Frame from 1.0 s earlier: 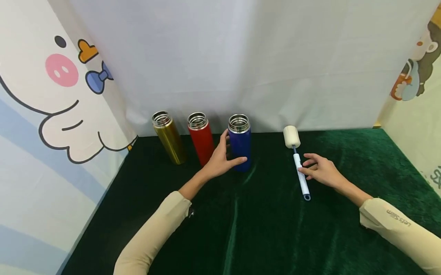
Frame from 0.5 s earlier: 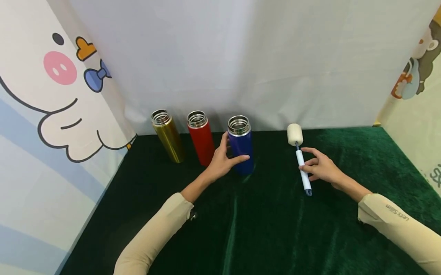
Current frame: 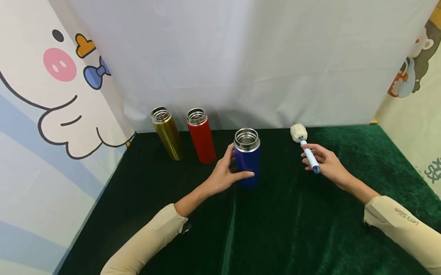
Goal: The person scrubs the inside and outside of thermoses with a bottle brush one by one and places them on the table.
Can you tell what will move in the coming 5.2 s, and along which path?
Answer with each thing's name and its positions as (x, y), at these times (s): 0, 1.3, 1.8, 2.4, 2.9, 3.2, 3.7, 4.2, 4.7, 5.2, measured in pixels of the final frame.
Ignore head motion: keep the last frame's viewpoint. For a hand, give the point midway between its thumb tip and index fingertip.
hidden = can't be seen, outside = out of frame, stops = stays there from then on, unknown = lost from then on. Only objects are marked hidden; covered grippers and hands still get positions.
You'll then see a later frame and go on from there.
blue thermos: (247, 160) (252, 174) (251, 175) (251, 175) (250, 174) (252, 172) (253, 169) (246, 171) stops
sponge bottle brush with pale blue handle: (307, 150) (303, 107) (286, 86) (258, 101) (248, 141) (256, 146) (265, 144) (280, 141) (277, 148) (277, 154)
left hand: (242, 156) (246, 164) (246, 165) (246, 165) (245, 165) (246, 166) (245, 171) (236, 174) stops
right hand: (296, 151) (302, 96) (287, 59) (249, 83) (237, 136) (247, 133) (266, 125) (288, 124) (286, 134) (283, 142)

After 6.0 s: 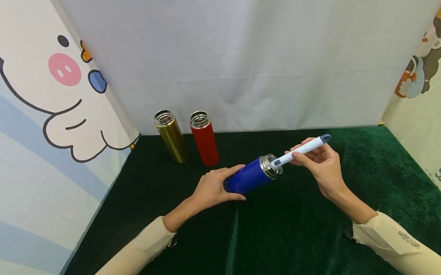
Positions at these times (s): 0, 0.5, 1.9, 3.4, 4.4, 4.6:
sponge bottle brush with pale blue handle: (281, 160) (293, 153) (312, 144) (287, 156) (278, 160) (281, 156)
right hand: (290, 148) (305, 139) (328, 126) (299, 141) (283, 150) (289, 144)

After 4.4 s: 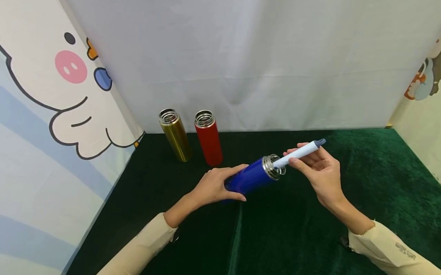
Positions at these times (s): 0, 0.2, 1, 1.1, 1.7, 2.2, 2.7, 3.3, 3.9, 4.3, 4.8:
sponge bottle brush with pale blue handle: (283, 161) (286, 157) (298, 152) (301, 150) (310, 144) (283, 161) (282, 164) (286, 161) (286, 161) (286, 166) (304, 156)
right hand: (288, 151) (295, 145) (318, 132) (321, 130) (328, 122) (292, 149) (285, 156) (298, 148) (297, 148) (292, 156) (322, 137)

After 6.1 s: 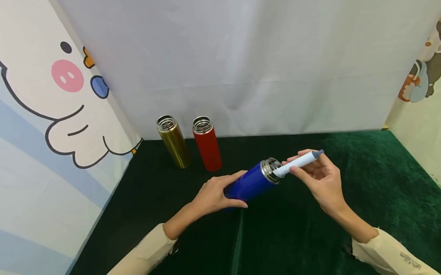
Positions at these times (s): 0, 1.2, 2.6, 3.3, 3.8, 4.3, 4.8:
blue thermos: (252, 182) (254, 184) (259, 188) (253, 179) (254, 185) (250, 181) (250, 182)
sponge bottle brush with pale blue handle: (285, 170) (311, 156) (346, 138) (351, 154) (341, 141) (345, 146) (342, 151)
right hand: (290, 157) (325, 140) (365, 125) (364, 134) (363, 129) (363, 132) (361, 132)

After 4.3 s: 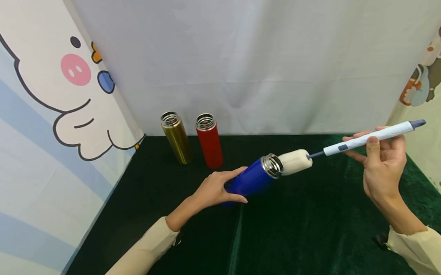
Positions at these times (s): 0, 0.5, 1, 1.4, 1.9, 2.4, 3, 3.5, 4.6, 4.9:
blue thermos: (251, 179) (251, 179) (257, 183) (254, 178) (248, 173) (253, 170) (260, 174) (253, 163) (253, 162) (264, 177)
sponge bottle brush with pale blue handle: (345, 146) (342, 150) (343, 140) (350, 147) (348, 146) (315, 151) (310, 147) (309, 170) (314, 173) (311, 148)
left hand: (243, 180) (244, 180) (246, 185) (244, 180) (243, 172) (247, 167) (251, 170) (247, 161) (249, 159) (259, 171)
right hand: (363, 132) (360, 132) (362, 128) (363, 132) (363, 136) (334, 148) (324, 147) (320, 157) (321, 157) (323, 148)

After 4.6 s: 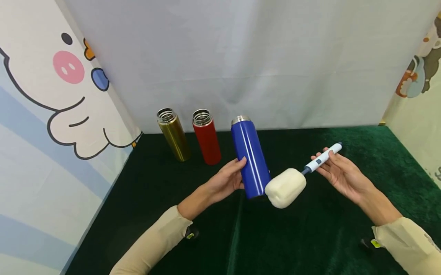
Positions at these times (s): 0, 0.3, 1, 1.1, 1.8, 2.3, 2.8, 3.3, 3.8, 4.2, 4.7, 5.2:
blue thermos: (250, 157) (261, 172) (263, 171) (263, 173) (262, 171) (259, 168) (257, 167) (260, 170) (263, 172) (259, 166) (267, 179) (254, 160)
sponge bottle brush with pale blue handle: (311, 167) (308, 142) (308, 147) (308, 140) (306, 152) (308, 154) (306, 158) (309, 157) (308, 152) (308, 159) (310, 146) (314, 168)
left hand: (247, 155) (256, 166) (255, 166) (256, 169) (256, 167) (252, 164) (250, 164) (252, 165) (255, 165) (250, 161) (258, 172) (246, 153)
right hand: (318, 151) (320, 142) (320, 144) (323, 140) (319, 145) (321, 147) (318, 149) (319, 149) (319, 145) (319, 151) (320, 144) (323, 151)

